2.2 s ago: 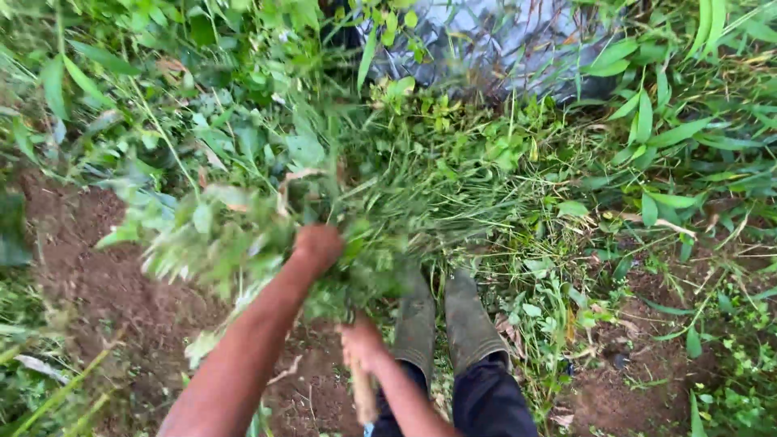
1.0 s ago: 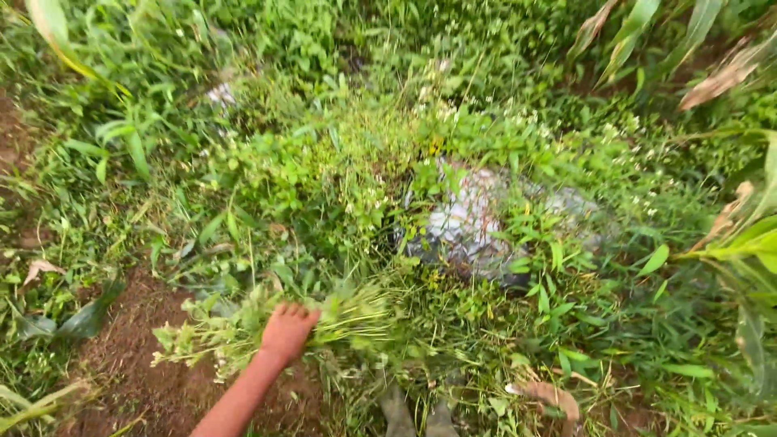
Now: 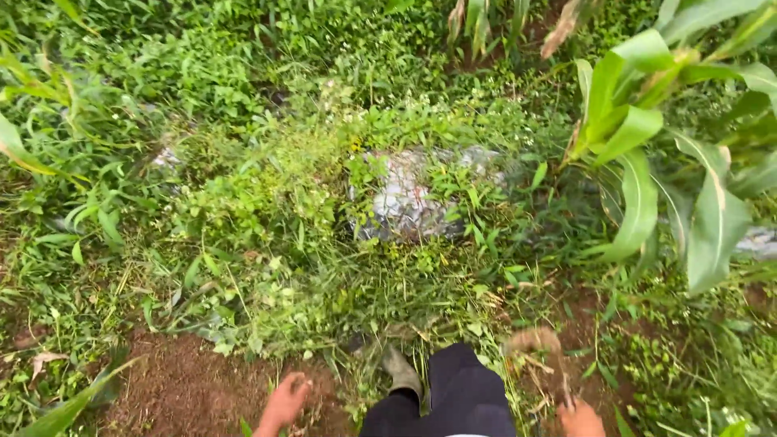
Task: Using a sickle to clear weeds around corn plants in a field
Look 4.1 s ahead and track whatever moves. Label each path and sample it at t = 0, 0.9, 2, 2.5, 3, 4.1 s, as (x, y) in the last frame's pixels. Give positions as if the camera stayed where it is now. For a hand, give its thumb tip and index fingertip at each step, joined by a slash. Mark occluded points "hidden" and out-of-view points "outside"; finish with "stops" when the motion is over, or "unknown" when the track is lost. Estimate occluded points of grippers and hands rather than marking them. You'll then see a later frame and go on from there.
sickle with wooden handle: (556, 362) outside (582, 436) outside outside hidden
long corn leaf with tan streak: (714, 212) (714, 212) (714, 212) (714, 212) (714, 212) (610, 205)
left hand: (309, 379)/(307, 376) (317, 418)/(321, 422) (380, 248)/(379, 258) (598, 194)/(606, 195) (722, 206)/(674, 207) (634, 227)/(629, 232)
right hand: (564, 404)/(565, 406) outside outside outside outside (695, 210)/(687, 216)

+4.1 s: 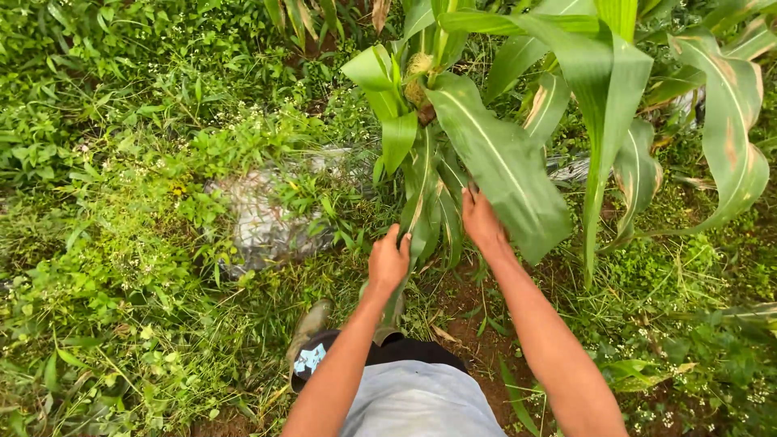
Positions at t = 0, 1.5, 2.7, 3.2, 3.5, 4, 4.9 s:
sickle with wooden handle: hidden (514, 278) outside outside outside outside (594, 329)
long corn leaf with tan streak: (420, 200) (403, 237) (370, 285) (370, 285) (370, 285) hidden hidden
left hand: (410, 241)/(409, 245) (367, 270)/(369, 265) (254, 287)/(269, 283) (280, 286)/(277, 288) (347, 285)/(344, 287) (461, 292)/(464, 295) (606, 200)/(580, 199)
right hand: (463, 206)/(464, 210) (498, 316)/(502, 318) outside outside outside outside (575, 356)/(578, 356)

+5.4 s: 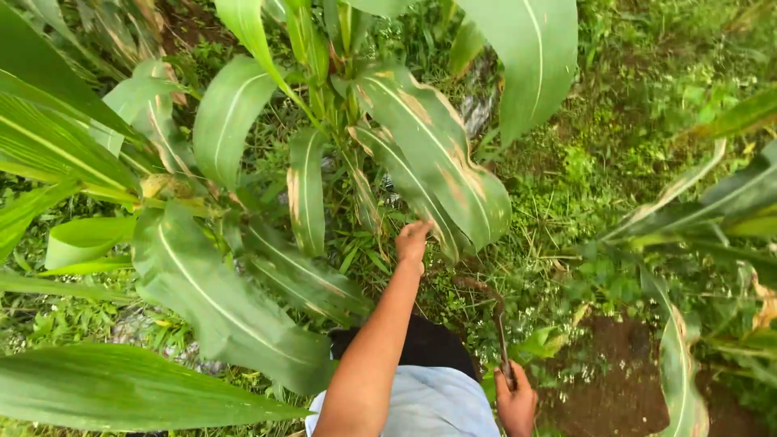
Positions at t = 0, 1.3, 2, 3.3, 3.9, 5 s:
sickle with wooden handle: (499, 322) hidden hidden (481, 303) (480, 320) (478, 278)
narrow corn leaf with brown edges: (409, 185) (357, 215) (383, 233) (374, 346) (321, 377) hidden
broad corn leaf with brown blotches: (435, 152) (435, 152) (435, 152) (435, 152) (435, 152) (372, 193)
left hand: (432, 223)/(425, 224) (360, 256)/(361, 265) (394, 264)/(383, 261) (376, 340)/(389, 323) (401, 326)/(401, 323) (379, 285)/(381, 284)
right hand: (497, 372)/(501, 366) (434, 199)/(435, 211) (424, 198)/(427, 212) (485, 330)/(483, 333) (476, 350)/(476, 351) (477, 318)/(477, 313)

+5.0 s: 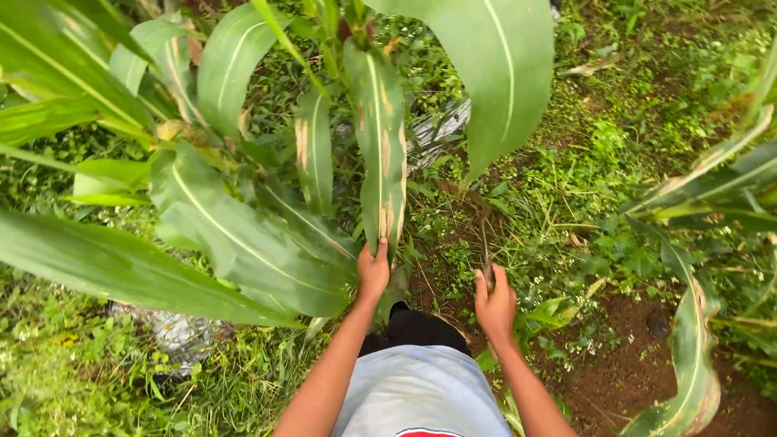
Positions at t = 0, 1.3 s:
sickle with wooden handle: (484, 237) (458, 137)
broad corn leaf with brown blotches: (381, 148) (404, 192)
right hand: (480, 276)/(481, 272) (488, 185)/(491, 177)

